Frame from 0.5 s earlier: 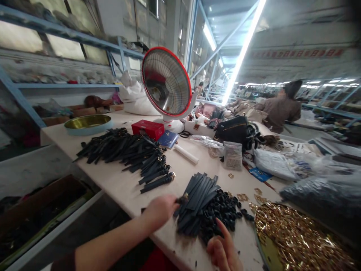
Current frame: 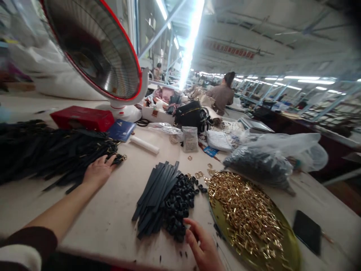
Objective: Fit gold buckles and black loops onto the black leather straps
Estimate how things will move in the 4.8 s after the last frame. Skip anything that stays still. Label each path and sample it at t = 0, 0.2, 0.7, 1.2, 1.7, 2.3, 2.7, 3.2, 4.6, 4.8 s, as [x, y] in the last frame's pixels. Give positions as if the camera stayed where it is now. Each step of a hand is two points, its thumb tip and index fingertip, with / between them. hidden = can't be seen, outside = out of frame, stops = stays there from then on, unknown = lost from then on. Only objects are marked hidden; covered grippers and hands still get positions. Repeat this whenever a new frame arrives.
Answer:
round tray of gold buckles: [252, 221] [252, 221] [252, 221] [252, 221] [252, 221] [244, 211] [245, 210] [252, 219] stops
right hand: [189, 232]/[185, 222] [223, 221]/[218, 213] [242, 179]/[242, 174] [238, 189]/[233, 184] [257, 200]/[252, 190] [275, 194]/[267, 193] [282, 200]/[273, 197] [274, 197]/[273, 195] [256, 198]/[252, 190] [244, 195]/[239, 191]

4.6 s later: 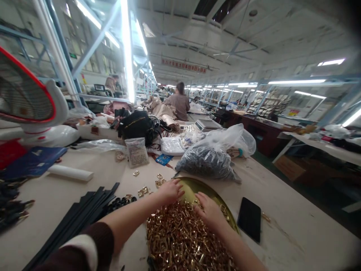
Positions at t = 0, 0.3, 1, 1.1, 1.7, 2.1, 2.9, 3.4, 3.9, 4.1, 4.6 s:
black leather strap: hidden hidden hidden hidden hidden hidden [60, 239] outside outside outside outside
left hand: [184, 195]/[183, 195] [173, 191]/[170, 194] unknown
right hand: [194, 207]/[194, 197] [184, 207]/[183, 202] [270, 222]/[260, 217] [269, 228]/[261, 225] outside/[164, 261] outside outside/[102, 268] outside outside outside/[127, 270] outside/[127, 269]

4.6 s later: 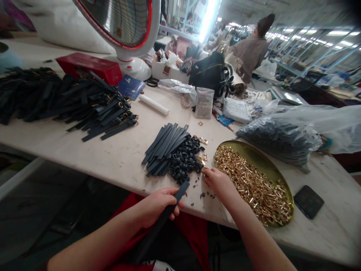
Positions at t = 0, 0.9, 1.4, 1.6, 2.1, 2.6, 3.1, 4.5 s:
black leather strap: [164, 216] [171, 220] [181, 213] [176, 202] [181, 204] [176, 210] [174, 205] [178, 229]
small black loop: [202, 172] [194, 204] [188, 209] [178, 200] [183, 203] [178, 209] hidden hidden
gold buckle: hidden [209, 185] [209, 185] [209, 185] [209, 185] [209, 184] [188, 209] [183, 226]
left hand: [178, 205]/[186, 197] [186, 211]/[181, 222] [188, 217]/[192, 203] [186, 202]/[187, 206] [188, 201]/[186, 209] [185, 208]/[180, 218] [188, 204]/[184, 209] [191, 234]/[186, 237]
right hand: [206, 177]/[203, 175] [197, 206]/[196, 201] [191, 210]/[191, 208] [212, 196]/[210, 194] [216, 180]/[216, 182] [211, 187]/[209, 190] [187, 214]/[185, 216] [190, 224]/[185, 221]

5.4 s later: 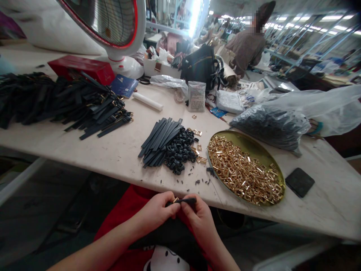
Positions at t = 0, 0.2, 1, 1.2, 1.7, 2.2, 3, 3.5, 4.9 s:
black leather strap: [172, 203] [173, 207] [168, 204] [171, 192] [166, 180] [167, 203] [168, 202] [172, 212] [170, 224]
gold buckle: [176, 200] [177, 204] [174, 202] [173, 189] hidden hidden [178, 199] [188, 211] [187, 229]
small black loop: hidden hidden hidden [197, 160] [189, 171] [177, 197] [177, 204] [183, 211] hidden
left hand: [180, 207]/[174, 213] [179, 211]/[175, 219] [177, 207]/[176, 203] [178, 193]/[181, 194] [176, 178]/[177, 183] [178, 204]/[178, 211] [176, 202]/[173, 203] [174, 218]/[179, 210] [168, 228]/[168, 241]
right hand: [182, 203]/[183, 206] [184, 203]/[183, 208] [185, 199]/[181, 207] [197, 165]/[194, 169] [191, 168]/[190, 173] [181, 196]/[181, 192] [180, 200]/[180, 207] [178, 210]/[179, 211] unknown

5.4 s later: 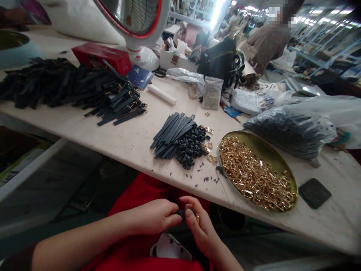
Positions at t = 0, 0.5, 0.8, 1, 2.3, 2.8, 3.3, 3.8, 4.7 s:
black leather strap: [180, 215] [179, 213] [179, 206] [175, 195] [116, 123] stops
black leather strap: hidden hidden hidden hidden [180, 182] [178, 201] [176, 197] [181, 190] [189, 186]
small black loop: hidden hidden hidden hidden [222, 168] [213, 171] [204, 175] [196, 182] [192, 184]
left hand: [181, 217]/[175, 227] [176, 219]/[171, 229] [177, 212]/[172, 227] [174, 191]/[172, 201] [190, 178]/[183, 183] [194, 190]/[197, 188] [194, 183]/[197, 182] [196, 185]/[195, 195] [196, 188]/[197, 186]
right hand: [188, 209]/[181, 200] [185, 207]/[180, 197] [180, 205]/[175, 196] unknown

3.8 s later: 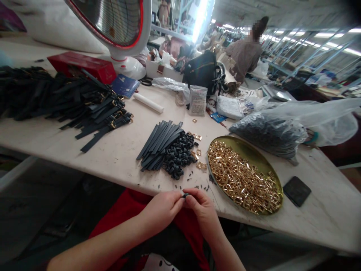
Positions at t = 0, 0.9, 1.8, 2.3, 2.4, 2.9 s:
black leather strap: [169, 207] [178, 201] [182, 188] [175, 203] [174, 204] [175, 209]
small black loop: [185, 196] [181, 199] [183, 186] [176, 202] hidden hidden
gold buckle: hidden [199, 190] [196, 182] [190, 205] [188, 206] [179, 205]
left hand: [185, 199]/[184, 210] [184, 204]/[186, 200] [195, 186]/[193, 190] [186, 208]/[186, 207] [183, 208]/[184, 210] [180, 214]/[181, 219]
right hand: [187, 197]/[185, 193] [197, 197]/[199, 184] [195, 182]/[197, 186] [188, 211]/[188, 204] [192, 207]/[192, 201] [184, 210]/[182, 206]

